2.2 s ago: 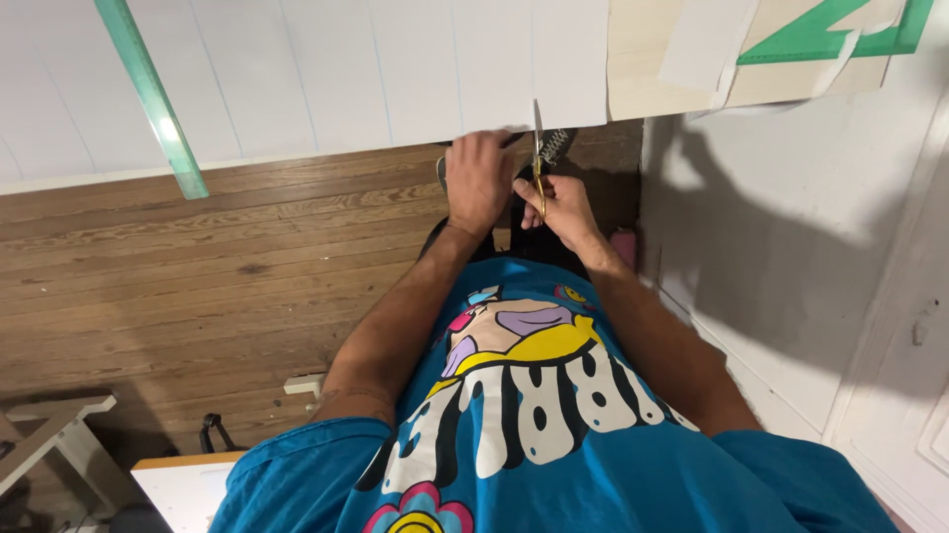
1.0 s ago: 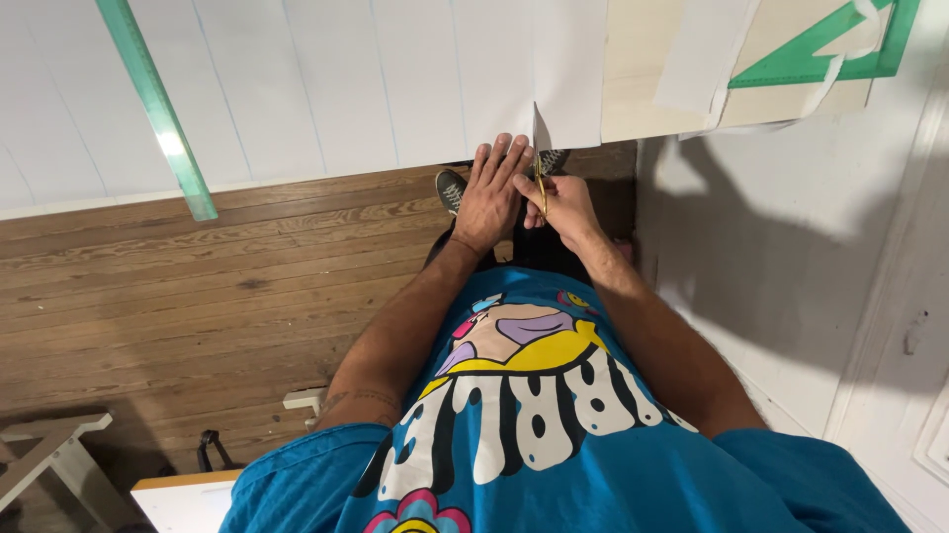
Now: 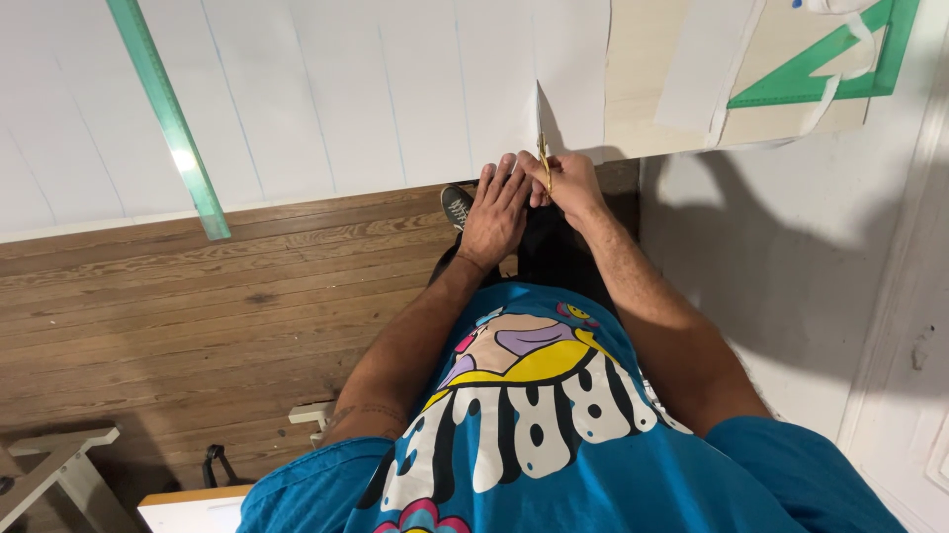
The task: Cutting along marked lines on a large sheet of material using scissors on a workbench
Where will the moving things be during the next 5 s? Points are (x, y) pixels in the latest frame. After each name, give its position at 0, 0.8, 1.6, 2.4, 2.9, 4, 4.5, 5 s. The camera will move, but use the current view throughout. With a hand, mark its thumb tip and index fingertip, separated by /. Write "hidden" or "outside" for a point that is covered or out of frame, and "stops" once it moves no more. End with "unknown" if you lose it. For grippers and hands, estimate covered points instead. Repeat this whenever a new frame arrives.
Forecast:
gold-handled scissors: (541, 145) (541, 101) (538, 50) outside outside (739, 34) outside (563, 15)
large white sheet with blue lines: (304, 96) (304, 96) (304, 96) (304, 96) (304, 96) (304, 96) (304, 96) (194, 96)
white cut strip: hidden hidden hidden (578, 41) (602, 40) outside outside outside
left hand: (526, 205)/(535, 171) (526, 206)/(537, 167) (524, 204)/(537, 168) (524, 202)/(540, 168) (524, 203)/(539, 169) (537, 160)/(511, 126) (522, 165)/(504, 141) (515, 189)/(504, 163)
right hand: (517, 151)/(534, 183) (519, 110)/(530, 136) (513, 56)/(527, 86) outside/(527, 14) outside/(544, 9) (723, 75)/(746, 32) outside (543, 18)/(546, 49)

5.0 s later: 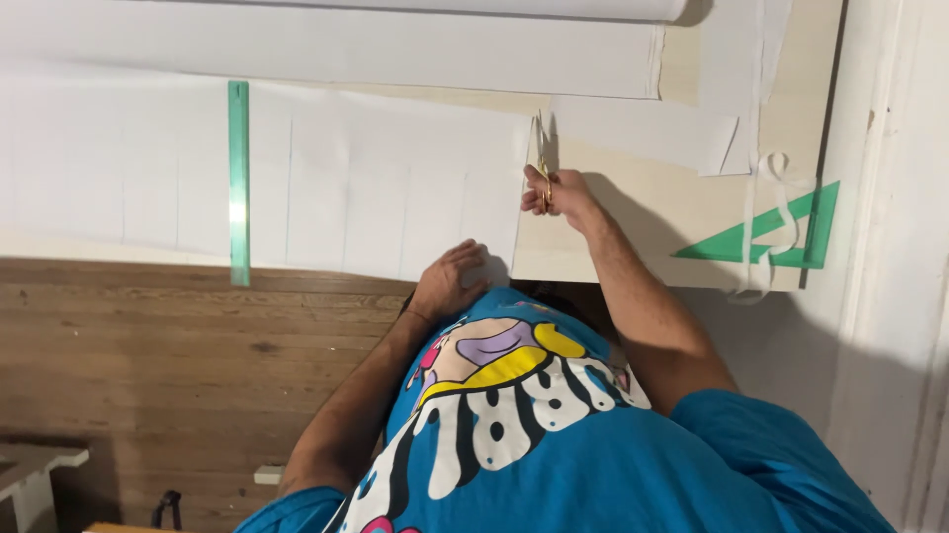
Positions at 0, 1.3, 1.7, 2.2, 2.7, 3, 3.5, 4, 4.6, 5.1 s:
gold-handled scissors: (543, 166) (464, 308) stops
large white sheet with blue lines: (259, 175) (284, 216) (293, 213) stops
left hand: (488, 286)/(484, 264) (440, 250)/(432, 200) (439, 249)/(429, 206) (440, 249)/(428, 207) (442, 275)/(434, 203) (441, 263)/(424, 235) (464, 275)/(464, 288) (468, 276)/(469, 288) (469, 280)/(472, 293) (470, 276)/(477, 292)
right hand: (525, 166)/(530, 186) (448, 323)/(454, 328) (444, 322)/(453, 329) (442, 322)/(449, 333) (439, 328)/(447, 332) (436, 329)/(445, 330) (440, 323)/(452, 335) stops

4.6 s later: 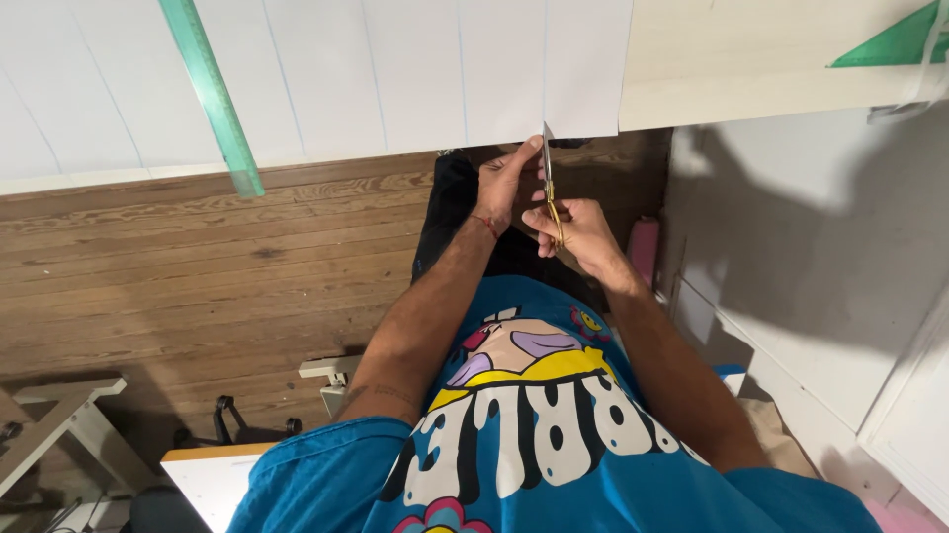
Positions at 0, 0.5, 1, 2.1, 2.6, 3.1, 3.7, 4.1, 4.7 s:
gold-handled scissors: (549, 188) (545, 184) (547, 181) (551, 178) (551, 177) (544, 179) (542, 171) (545, 157) (543, 133)
left hand: (541, 141)/(540, 158) (542, 135)/(546, 155) (539, 137)/(549, 155) (549, 195)/(543, 166) (579, 178)/(567, 133) (577, 177)/(560, 129) stops
right hand: (521, 209)/(529, 211) (519, 210)/(526, 211) (521, 206)/(532, 212) (527, 201)/(540, 218) (528, 200)/(537, 214) (517, 203)/(527, 215) (514, 194)/(524, 209) (517, 181)/(524, 194) (515, 157)/(524, 170)

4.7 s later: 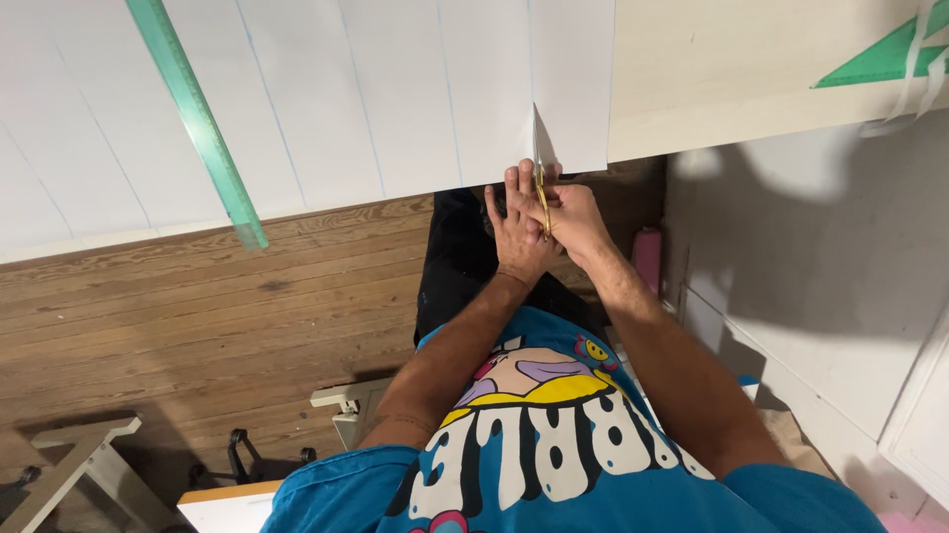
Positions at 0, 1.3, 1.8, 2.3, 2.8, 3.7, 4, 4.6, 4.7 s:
gold-handled scissors: (538, 172) (536, 100) (536, 73) (534, 33) outside (598, 100) (726, 44) (644, 173) (604, 196)
large white sheet with blue lines: (304, 104) (304, 104) (304, 104) (304, 104) (304, 104) (304, 104) (110, 121) (117, 126) (105, 121)
white cut strip: hidden hidden hidden hidden outside (592, 14) (685, 22) (691, 59) (691, 59)
left hand: (570, 214)/(553, 170) (564, 211)/(556, 171) (564, 212)/(559, 167) (563, 211)/(559, 169) (564, 211)/(559, 170) (560, 212)/(549, 152) (434, 171)/(369, 131) (408, 189)/(348, 145) (410, 189)/(348, 145)
right hand: (512, 196)/(523, 207) (507, 119)/(523, 142) (507, 96)/(526, 118) (502, 56)/(524, 84) (499, 6)/(524, 42) (589, 129)/(613, 88) (689, 92)/(727, 47) (611, 214)/(636, 176) (577, 239)/(594, 202)

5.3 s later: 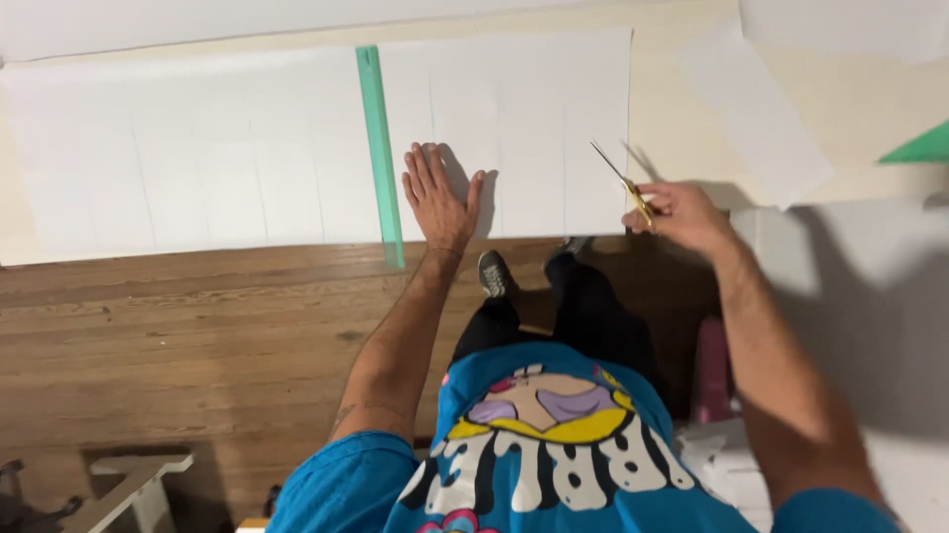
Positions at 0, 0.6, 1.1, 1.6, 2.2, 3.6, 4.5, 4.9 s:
gold-handled scissors: (629, 185) outside (488, 4) (581, 276) (564, 277) (563, 248) stops
left hand: (485, 173)/(432, 146) (479, 135)/(420, 112) (481, 140)/(421, 114) (475, 137)/(413, 112) (472, 140)/(412, 117) (472, 140)/(414, 122) (555, 224)/(556, 239) (562, 221)/(558, 225)
right hand: (629, 222)/(635, 191) (527, 11)/(523, 16) (518, 43)/(492, 21) (569, 297)/(572, 289) (551, 291)/(553, 290) (543, 266)/(547, 269) (544, 260)/(555, 277) (550, 259)/(560, 277)

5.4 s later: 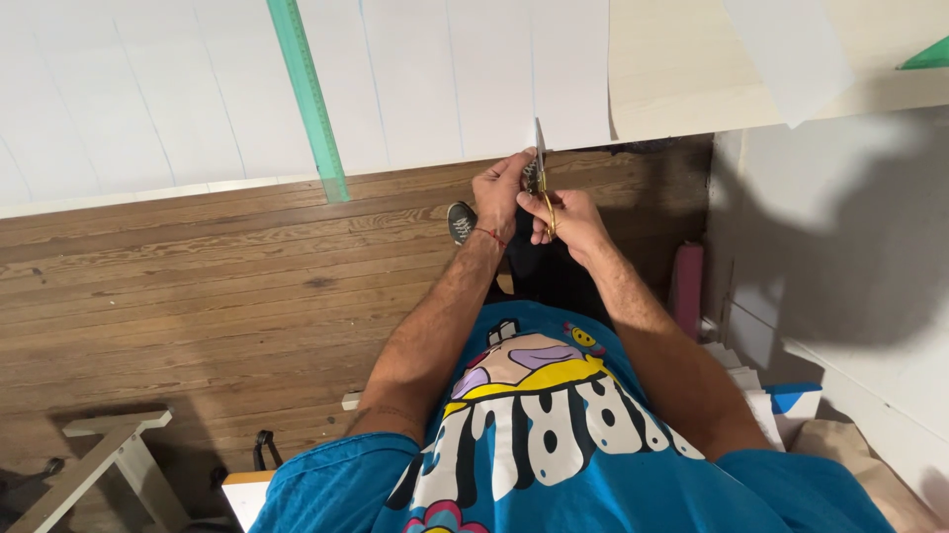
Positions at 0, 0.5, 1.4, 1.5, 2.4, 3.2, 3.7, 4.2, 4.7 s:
gold-handled scissors: (541, 181) (540, 170) (541, 146) (541, 143) (536, 95) (533, 38) (531, 2) outside outside
right hand: (519, 194)/(532, 213) (518, 183)/(533, 204) (515, 156)/(534, 181) (514, 154)/(534, 177) (510, 101)/(525, 130) (504, 46)/(529, 82) (500, 9)/(528, 47) outside/(524, 3) outside

